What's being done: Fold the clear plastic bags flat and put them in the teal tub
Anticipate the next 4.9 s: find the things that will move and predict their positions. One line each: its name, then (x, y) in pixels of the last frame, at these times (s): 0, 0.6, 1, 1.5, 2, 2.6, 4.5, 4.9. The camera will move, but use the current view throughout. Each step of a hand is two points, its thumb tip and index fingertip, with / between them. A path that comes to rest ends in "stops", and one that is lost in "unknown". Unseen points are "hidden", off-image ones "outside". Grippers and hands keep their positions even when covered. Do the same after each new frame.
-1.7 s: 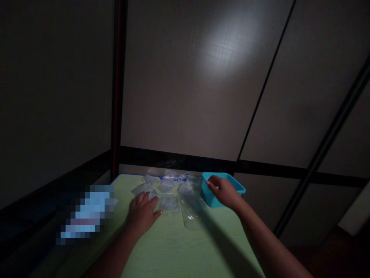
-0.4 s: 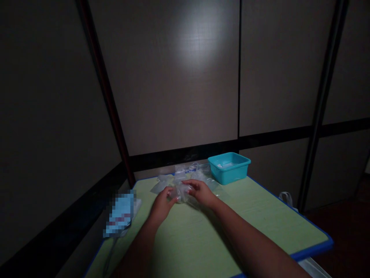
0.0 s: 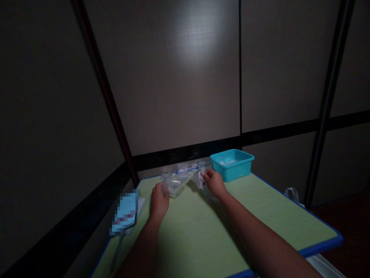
clear plastic bag: (184, 185) (187, 197) (186, 195) (184, 187) (186, 185) (186, 187) (188, 203) (184, 208)
left hand: (167, 190)/(166, 184) (188, 198)/(187, 192) (185, 193)/(186, 198) (170, 192)/(166, 190) (173, 196)/(171, 201) (176, 189)/(177, 190) (174, 186)/(175, 182) (177, 187)/(179, 185)
right hand: (203, 174)/(203, 177) (189, 187)/(193, 193) (191, 181)/(196, 191) (194, 180)/(198, 186) (197, 177)/(200, 183) (194, 178)/(198, 183) (189, 187)/(191, 186) (190, 182)/(192, 188)

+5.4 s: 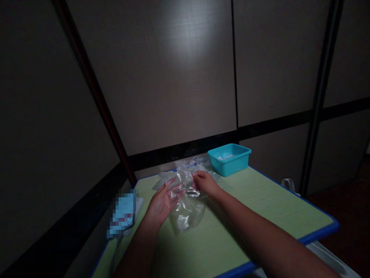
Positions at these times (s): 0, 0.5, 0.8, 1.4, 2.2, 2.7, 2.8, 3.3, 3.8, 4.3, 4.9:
clear plastic bag: (186, 205) (191, 207) (193, 211) (187, 207) (186, 207) (186, 207) (186, 208) (187, 210) (189, 217) (195, 221) (193, 219)
left hand: (170, 184)/(175, 179) (174, 184)/(177, 182) (174, 187)/(173, 180) (159, 188)/(157, 185) (156, 186)/(155, 185) (157, 186)/(156, 185) (158, 185)/(156, 185) (159, 183)/(160, 186) (152, 181)/(157, 184) (185, 208)/(184, 196) (181, 203)/(180, 203)
right hand: (191, 174)/(195, 182) (190, 176)/(192, 185) (188, 178)/(191, 188) (189, 181)/(193, 187) (195, 189)/(193, 190) (195, 189)/(193, 190) (195, 190)/(193, 191) (194, 192)/(193, 193) (192, 201)/(189, 197) (187, 189)/(188, 191) (188, 215)/(191, 217)

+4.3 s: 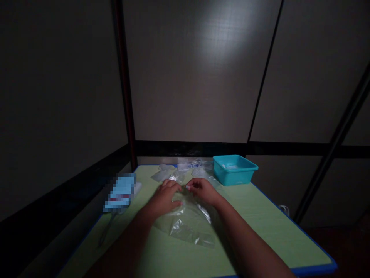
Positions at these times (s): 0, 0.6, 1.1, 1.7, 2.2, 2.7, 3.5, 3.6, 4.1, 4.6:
clear plastic bag: (188, 220) (186, 218) (183, 225) (182, 227) (181, 229) (185, 232) stops
left hand: (180, 204)/(182, 193) (177, 198)/(176, 198) (174, 184)/(175, 186) (174, 186)/(174, 186) (158, 180)/(149, 172) (179, 185)/(179, 195) (182, 189)/(184, 197) (183, 191)/(184, 199) (183, 196)/(183, 201) (179, 197)/(178, 191)
right hand: (187, 188)/(187, 190) (183, 212)/(185, 215) (188, 210)/(190, 212) (185, 217)/(188, 213) (182, 215)/(187, 211) (190, 221)/(192, 215) stops

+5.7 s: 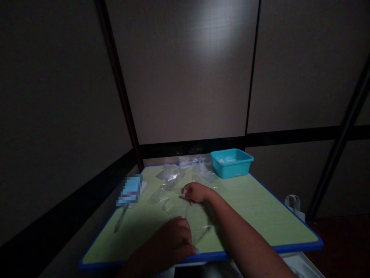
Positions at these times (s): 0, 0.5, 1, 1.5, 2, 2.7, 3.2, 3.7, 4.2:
clear plastic bag: (184, 215) (185, 211) (174, 221) (169, 226) (168, 225) (169, 225) stops
left hand: (195, 249)/(190, 252) (195, 226)/(189, 203) (181, 236)/(179, 210) (157, 242)/(158, 217) (150, 248)/(149, 228) (145, 237)/(142, 235) (150, 236)/(147, 235) (154, 217)/(147, 223) (140, 230)/(138, 231)
right hand: (183, 198)/(186, 200) (188, 173)/(188, 178) (187, 225)/(181, 205) (190, 223)/(186, 200) (189, 222)/(186, 198) (190, 228)/(186, 203) unknown

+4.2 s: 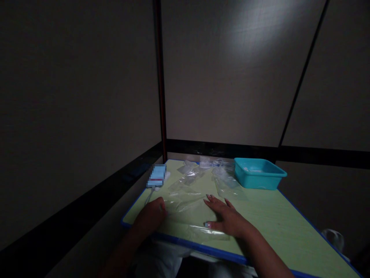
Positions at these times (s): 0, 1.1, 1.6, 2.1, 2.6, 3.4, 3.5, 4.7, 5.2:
left hand: (165, 211)/(163, 211) (184, 210)/(181, 194) (198, 211)/(198, 197) (190, 188)/(189, 184) (196, 195)/(194, 191) (195, 190)/(195, 188) (194, 189)/(194, 187) unknown

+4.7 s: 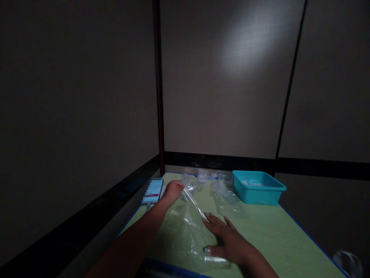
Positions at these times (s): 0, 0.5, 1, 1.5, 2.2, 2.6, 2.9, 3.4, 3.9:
clear plastic bag: hidden (188, 238) (193, 238) (192, 238) (193, 237) (193, 238) (192, 235) (194, 237) (196, 236)

